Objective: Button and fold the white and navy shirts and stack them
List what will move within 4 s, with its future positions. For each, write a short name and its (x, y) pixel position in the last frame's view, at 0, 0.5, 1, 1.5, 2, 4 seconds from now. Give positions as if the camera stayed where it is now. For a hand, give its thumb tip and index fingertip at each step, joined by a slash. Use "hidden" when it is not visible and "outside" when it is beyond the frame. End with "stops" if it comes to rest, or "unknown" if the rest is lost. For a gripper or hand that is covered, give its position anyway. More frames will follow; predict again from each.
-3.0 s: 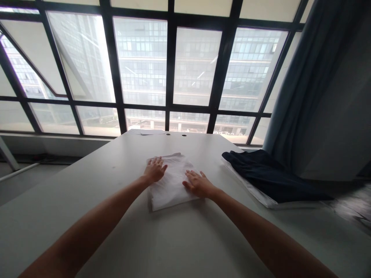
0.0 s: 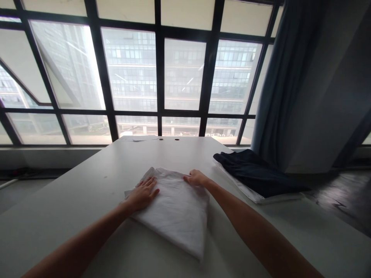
folded white shirt: (173, 207) (206, 157) (249, 163) (250, 167) (250, 167) hidden
left hand: (158, 189)/(158, 181) (161, 188)/(163, 188) (161, 190)/(162, 192) (162, 178)/(159, 172) (163, 179)/(160, 173) unknown
right hand: (183, 178)/(189, 180) (210, 130)/(216, 132) (224, 154)/(229, 153) (169, 179)/(173, 172) (169, 180)/(173, 173) (183, 224)/(179, 217)

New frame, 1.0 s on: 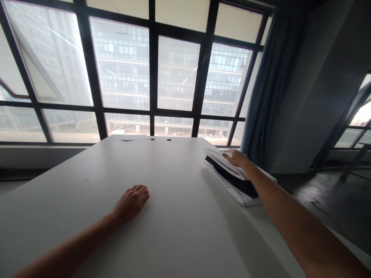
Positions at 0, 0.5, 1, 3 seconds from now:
left hand: (148, 195)/(148, 197) (150, 181)/(147, 174) (150, 182)/(148, 176) unknown
right hand: (214, 156)/(219, 155) (157, 182)/(162, 175) (157, 183)/(162, 175) (170, 231)/(165, 223)

